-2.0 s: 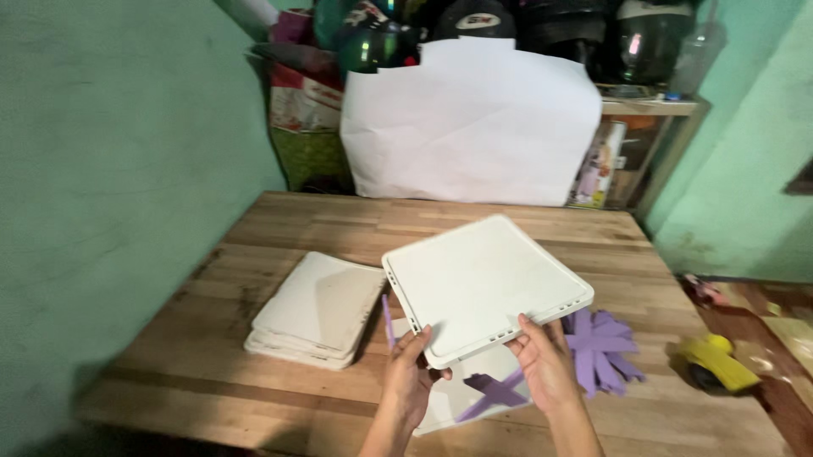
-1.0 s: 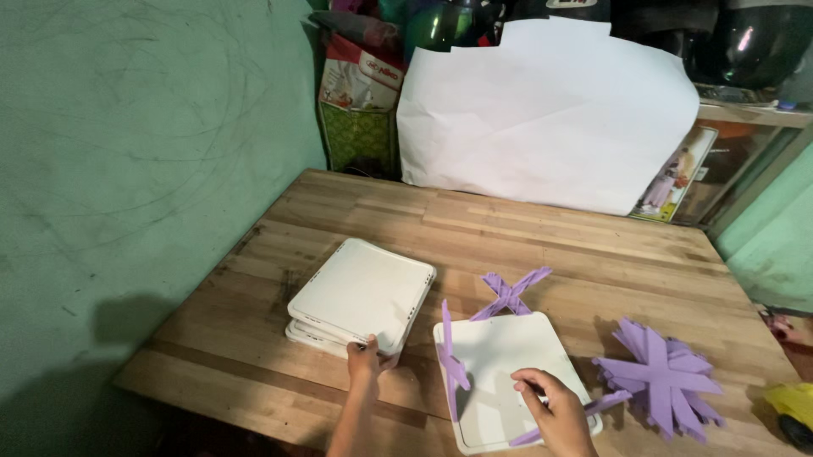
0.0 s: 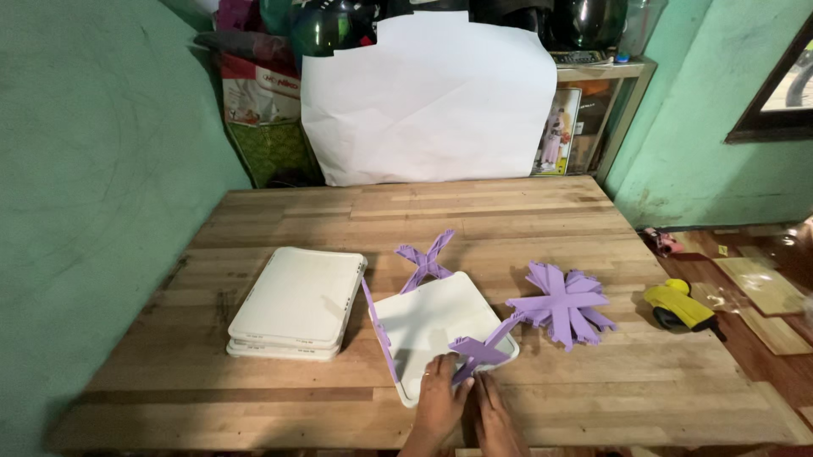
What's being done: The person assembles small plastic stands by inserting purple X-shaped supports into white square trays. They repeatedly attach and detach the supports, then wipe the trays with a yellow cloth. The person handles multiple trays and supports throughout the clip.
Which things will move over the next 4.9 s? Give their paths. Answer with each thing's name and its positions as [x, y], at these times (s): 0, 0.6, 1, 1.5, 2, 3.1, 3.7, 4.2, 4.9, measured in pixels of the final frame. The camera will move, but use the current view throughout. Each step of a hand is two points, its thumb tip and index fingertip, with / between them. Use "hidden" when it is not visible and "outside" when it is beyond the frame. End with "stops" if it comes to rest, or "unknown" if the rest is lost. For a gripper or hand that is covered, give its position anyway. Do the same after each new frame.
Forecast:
white square tray: [442, 333] [436, 293] [432, 292] stops
purple X-shaped support: [483, 353] [460, 314] [459, 315] [456, 314] [456, 316] [474, 302] [518, 275] [517, 282] [550, 286]
left hand: [469, 378]/[458, 356] [440, 336]/[437, 324] [430, 335]/[431, 329] [433, 329]/[431, 324] [489, 335]/[495, 312] [501, 328]/[504, 308] [537, 324]/[544, 317] [529, 317]/[511, 279] [519, 311]/[514, 293]
right hand: [477, 411]/[479, 375] [437, 362]/[447, 332] [436, 362]/[446, 331] [439, 365]/[445, 330] [468, 338]/[487, 312] [475, 344]/[485, 331] [534, 336]/[534, 327] [580, 335]/[581, 330] [574, 332]/[594, 319]

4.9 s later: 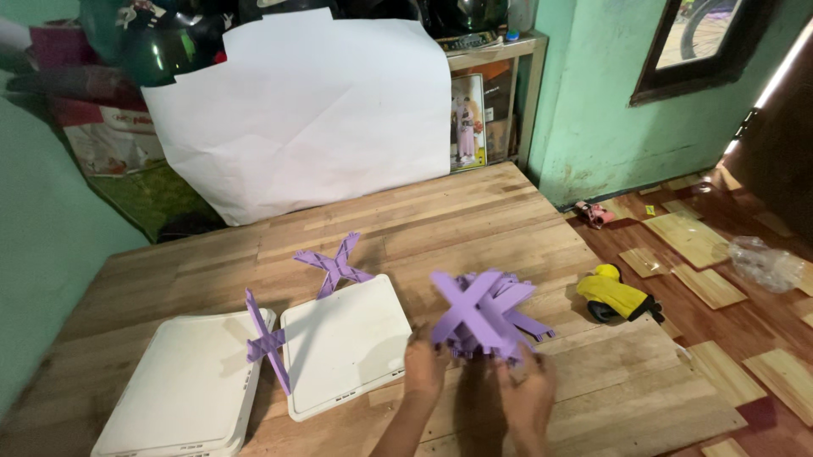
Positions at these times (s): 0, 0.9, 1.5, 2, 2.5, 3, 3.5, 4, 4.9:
white square tray: [347, 344] [355, 335] [339, 381] [331, 387] [344, 348] stops
purple X-shaped support: [473, 306] [492, 310] [492, 310] [492, 310] [492, 310] [492, 310] [492, 310] [492, 310] hidden
purple X-shaped support: [266, 344] [266, 344] [296, 448] [305, 451] [355, 393] [367, 383] [371, 386] [359, 379] [497, 310]
left hand: [442, 346]/[434, 326] [341, 414]/[326, 388] outside/[392, 440] outside/[274, 450] [332, 423]/[327, 408] [321, 426]/[323, 404] [319, 428]/[324, 407] [318, 418]/[317, 404] [467, 349]/[456, 321]
right hand: [501, 362]/[520, 341] [439, 382]/[450, 357] [389, 413]/[396, 386] outside/[346, 451] [375, 413]/[383, 392] [381, 399]/[383, 391] [386, 399]/[384, 393] [383, 395]/[383, 389] [527, 348]/[532, 334]

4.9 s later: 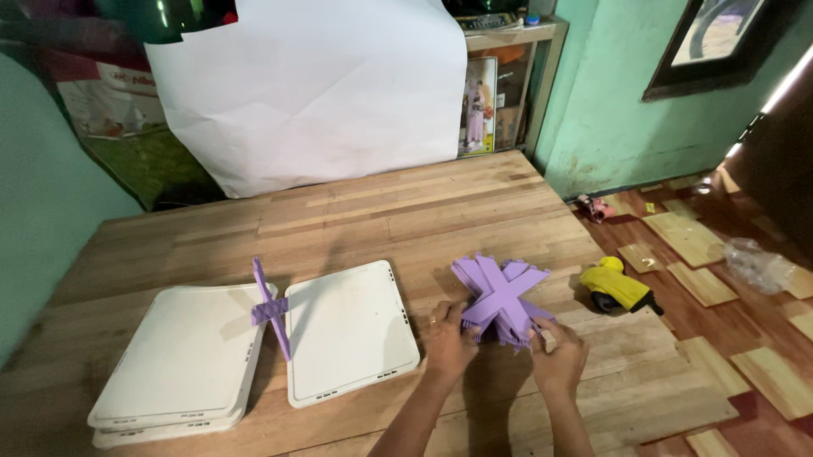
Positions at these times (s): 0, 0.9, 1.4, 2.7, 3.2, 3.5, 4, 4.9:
purple X-shaped support: [271, 310] [271, 313] [302, 344] [360, 349] [360, 350] [364, 350] [358, 354] [399, 304]
left hand: [474, 332]/[464, 304] [298, 336]/[270, 320] [339, 374]/[323, 349] [335, 380]/[339, 370] [333, 381]/[335, 373] [334, 380]/[333, 375] [336, 388]/[328, 375] [350, 364]/[352, 339]
right hand: [533, 334]/[539, 321] [361, 421]/[368, 402] [404, 363]/[411, 353] [390, 363]/[395, 365] [384, 363]/[391, 367] [383, 365]/[391, 367] [384, 365]/[391, 366] [424, 346]/[424, 344]

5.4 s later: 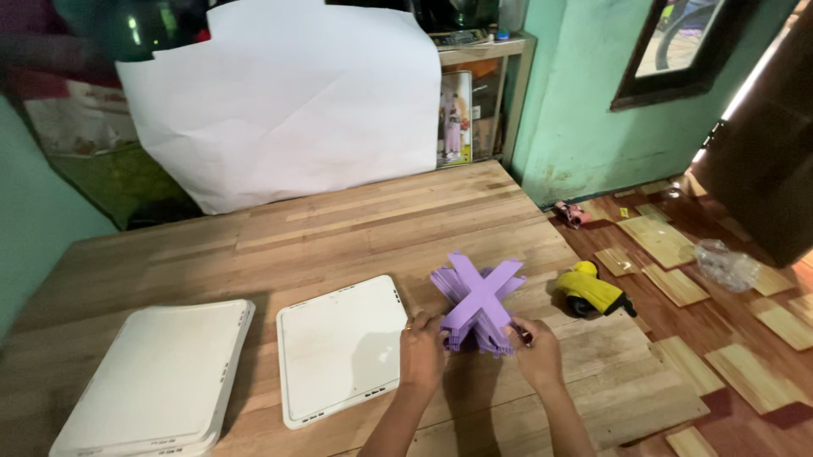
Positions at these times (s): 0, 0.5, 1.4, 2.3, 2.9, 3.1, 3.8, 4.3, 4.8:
white square tray: [346, 349] [346, 349] [346, 349] [346, 349] [346, 349] [346, 349] [347, 348] [318, 359] [316, 358]
yellow and grey cloth: [591, 291] [591, 291] [526, 325] [364, 422] [287, 452] [288, 446] [268, 441] [374, 386] [298, 333]
left hand: [443, 335]/[442, 318] [427, 342]/[424, 325] [387, 383]/[370, 343] [353, 424]/[360, 394] [254, 413]/[242, 408] [300, 417]/[257, 405] [259, 428]/[240, 412] [395, 418]/[394, 362] [322, 335]/[290, 287]
right hand: [506, 330]/[512, 317] [535, 322]/[541, 310] [562, 298]/[570, 278] [366, 404]/[337, 397] [393, 394]/[390, 386] [412, 368]/[418, 349] [401, 381]/[399, 348] [418, 387]/[401, 357] [412, 432]/[402, 351]

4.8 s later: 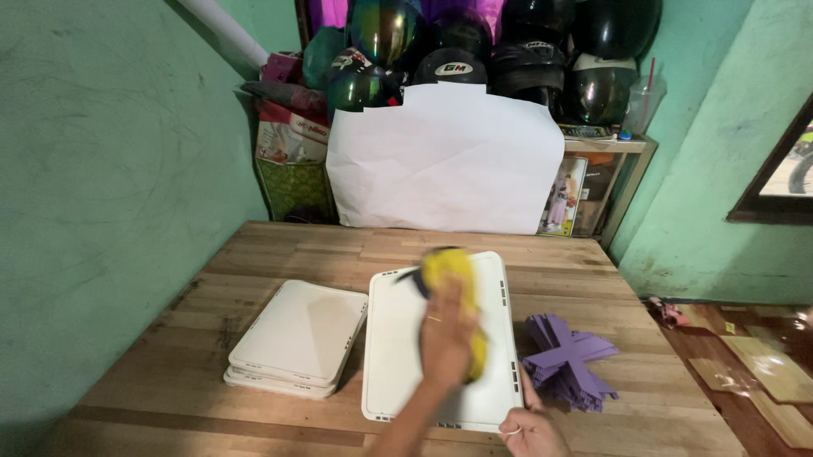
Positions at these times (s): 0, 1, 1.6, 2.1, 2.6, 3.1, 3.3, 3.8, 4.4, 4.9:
white square tray: [440, 343] [472, 316] [482, 316] [486, 312] [477, 313] [490, 314] [474, 318] [428, 346] [444, 366] [431, 383]
yellow and grey cloth: [450, 311] [506, 341] [455, 340] [462, 340] [497, 377] [401, 347] [443, 363] [479, 347] [467, 362] [427, 331]
left hand: [474, 313]/[458, 276] [525, 368]/[520, 323] [493, 361]/[468, 321] [480, 377]/[478, 342] [532, 414]/[521, 395] [415, 340]/[412, 342] [464, 362]/[462, 359] [514, 356]/[514, 331] [508, 349]/[502, 343] [422, 268]/[421, 294]
right hand: [507, 424]/[506, 361] [545, 378]/[540, 353] [545, 375]/[531, 353] [558, 371]/[543, 351] [548, 375]/[528, 364] [557, 374]/[535, 352] [544, 371]/[521, 353] [513, 387]/[503, 360] [492, 405]/[496, 368] [485, 417]/[486, 379]

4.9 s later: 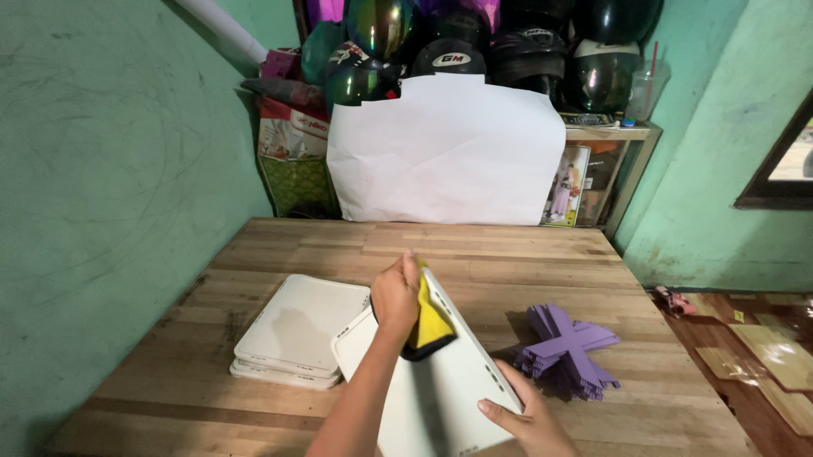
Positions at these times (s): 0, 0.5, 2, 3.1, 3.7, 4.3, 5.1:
white square tray: [429, 371] [443, 378] [483, 332] [435, 370] [499, 330] [493, 349] [436, 306]
yellow and grey cloth: [424, 320] [477, 344] [413, 302] [463, 336] [471, 376] [401, 390] [410, 352]
left hand: [418, 258]/[419, 284] [503, 297]/[491, 307] [444, 305]/[424, 267] [491, 339]/[484, 297] [497, 407]/[485, 366] [399, 343]/[383, 339] [383, 326]/[384, 336]
right hand: [483, 403]/[484, 367] [500, 372]/[498, 353] [569, 358]/[540, 344] [516, 368]/[504, 349] [566, 359]/[539, 345] [566, 354]/[534, 345] [457, 406]/[471, 372]

